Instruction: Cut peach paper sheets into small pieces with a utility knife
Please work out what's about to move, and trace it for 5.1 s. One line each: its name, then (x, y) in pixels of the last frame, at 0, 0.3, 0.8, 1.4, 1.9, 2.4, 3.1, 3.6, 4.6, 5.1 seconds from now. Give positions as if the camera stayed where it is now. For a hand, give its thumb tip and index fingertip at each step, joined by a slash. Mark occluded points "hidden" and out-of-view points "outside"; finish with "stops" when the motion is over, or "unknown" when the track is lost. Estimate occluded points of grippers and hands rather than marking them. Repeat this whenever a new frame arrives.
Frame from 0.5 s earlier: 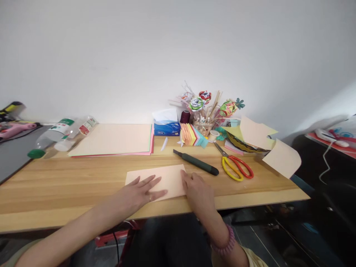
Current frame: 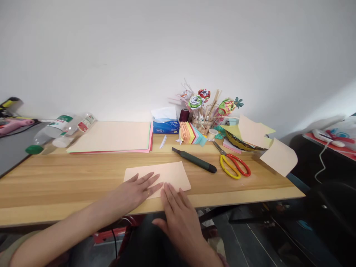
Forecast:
peach paper sheet: (158, 179) (156, 180) (154, 179) (154, 181) (154, 182) (154, 182) (154, 183) (154, 184) (151, 201) (161, 207)
left hand: (144, 191)/(161, 187) (141, 190)/(162, 187) (182, 210)/(183, 189) (136, 216)/(142, 197) (124, 221)/(128, 200) (123, 223)/(126, 202) (124, 218)/(126, 199) (119, 222)/(123, 202) (131, 221)/(138, 205) (145, 210)/(155, 200)
right hand: (150, 219)/(160, 191) (175, 211)/(174, 192) (190, 205)/(179, 192) (190, 204)/(178, 191) (156, 232)/(173, 193) (146, 230)/(160, 193) (179, 209)/(182, 190) (184, 207)/(186, 190) (185, 217)/(172, 209) (185, 199)/(179, 183)

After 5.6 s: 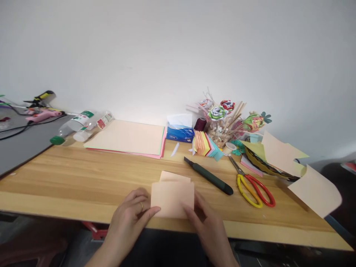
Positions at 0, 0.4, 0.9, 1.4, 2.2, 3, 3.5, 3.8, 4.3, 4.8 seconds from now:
peach paper sheet: (173, 197) (173, 192) (173, 191) (177, 208) (164, 185) (161, 206) (167, 212) (172, 211) (162, 198) (158, 200)
left hand: (157, 206)/(153, 217) (161, 193)/(155, 196) (159, 195)/(158, 191) (151, 214)/(168, 185) (154, 229)/(150, 197) (139, 241)/(152, 227) (152, 214)/(167, 199) (159, 217)/(168, 200) (150, 217)/(159, 211) (140, 223)/(150, 219)
right hand: (186, 206)/(186, 190) (190, 198)/(182, 188) (190, 193)/(186, 174) (198, 209)/(193, 215) unknown

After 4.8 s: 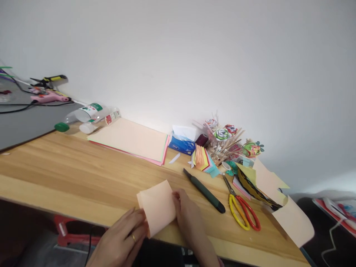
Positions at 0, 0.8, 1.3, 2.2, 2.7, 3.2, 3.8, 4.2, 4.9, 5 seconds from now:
peach paper sheet: (157, 208) (156, 209) (156, 215) (177, 229) (179, 235) (178, 234) (187, 222) (190, 223) (193, 230) (196, 229)
left hand: (140, 230)/(149, 227) (146, 228)/(146, 235) (161, 193)/(163, 187) (184, 198)/(183, 192) (186, 205)/(182, 206) (183, 206)/(176, 208) (175, 200)/(169, 204) (174, 199)/(173, 205) (180, 207)/(178, 214) (178, 205)/(180, 213)
right hand: (176, 196)/(172, 197) (173, 198)/(172, 198) (174, 203)/(170, 201) (195, 206)/(189, 212) (199, 213)/(193, 219) (198, 216)/(192, 220) (210, 217)/(211, 217) (213, 220)/(213, 221) (228, 232)/(224, 228) (227, 231)/(223, 228)

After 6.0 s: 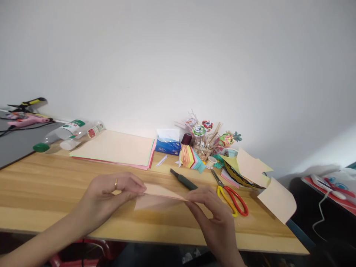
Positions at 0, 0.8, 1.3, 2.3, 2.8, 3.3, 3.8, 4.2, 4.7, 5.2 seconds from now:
peach paper sheet: (160, 197) (152, 204) (150, 205) (156, 207) (152, 208) (156, 208) (155, 204) stops
dark green utility knife: (187, 182) (187, 182) (187, 182) (187, 182) (187, 182) (187, 182) (189, 187) (187, 184) (191, 244) (183, 248)
left hand: (137, 188)/(141, 194) (140, 220)/(138, 233) (137, 219)/(137, 232) (143, 217)/(147, 196) (152, 207)/(157, 199) (167, 216)/(174, 198) (171, 227)/(176, 202) (163, 220)/(171, 190) (152, 224)/(173, 208) (154, 222)/(173, 214)
right hand: (188, 200)/(186, 202) (157, 211)/(147, 204) (153, 213)/(147, 197) (170, 211)/(168, 192) (159, 225)/(160, 201) (160, 251)/(165, 224) (198, 209)/(194, 197) (190, 191)/(189, 185) outside/(196, 246) outside/(187, 248)

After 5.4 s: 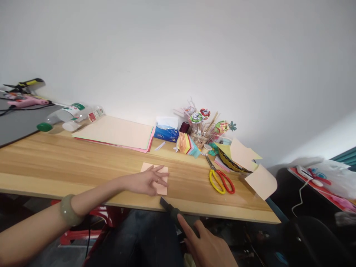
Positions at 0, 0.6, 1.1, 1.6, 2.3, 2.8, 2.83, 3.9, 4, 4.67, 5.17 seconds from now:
peach paper sheet: (154, 179) (154, 178) (154, 179) (154, 179) (153, 169) stops
dark green utility knife: (175, 214) (175, 212) (176, 212) (176, 213) (176, 195) (176, 193) (176, 193) (175, 187) (175, 186) (173, 180) (172, 176)
left hand: (153, 193)/(170, 188) (154, 193)/(169, 187) (159, 192)/(171, 184) (163, 191)/(170, 177) (163, 178)/(167, 166) (162, 176)/(167, 164) (162, 176)/(167, 164) (162, 176)/(164, 161) unknown
right hand: (190, 235)/(179, 215) (188, 234)/(178, 213) (187, 232)/(178, 212) (187, 234)/(179, 212) (184, 211)/(177, 193) (184, 208)/(177, 191) (183, 208)/(177, 191) (179, 198)/(175, 182) (179, 198)/(175, 182) (177, 189)/(174, 176) (176, 184)/(173, 172)

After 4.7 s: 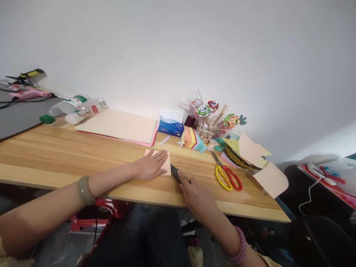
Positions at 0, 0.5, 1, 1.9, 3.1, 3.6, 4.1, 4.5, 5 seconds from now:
peach paper sheet: (157, 162) (158, 162) (158, 163) hidden (164, 180) (165, 190) (167, 187) (170, 183) (171, 176)
dark green utility knife: (179, 177) (178, 172) (176, 167) (205, 166) stops
peach paper piece: hidden hidden hidden hidden (142, 146) (135, 143) stops
right hand: (183, 186)/(179, 172) (182, 180)/(179, 167) (180, 172)/(177, 161) (186, 169)/(180, 161) (168, 215)/(172, 184) (178, 208)/(172, 194) (185, 185)/(185, 198) (188, 178)/(186, 185) (191, 183)/(189, 186)

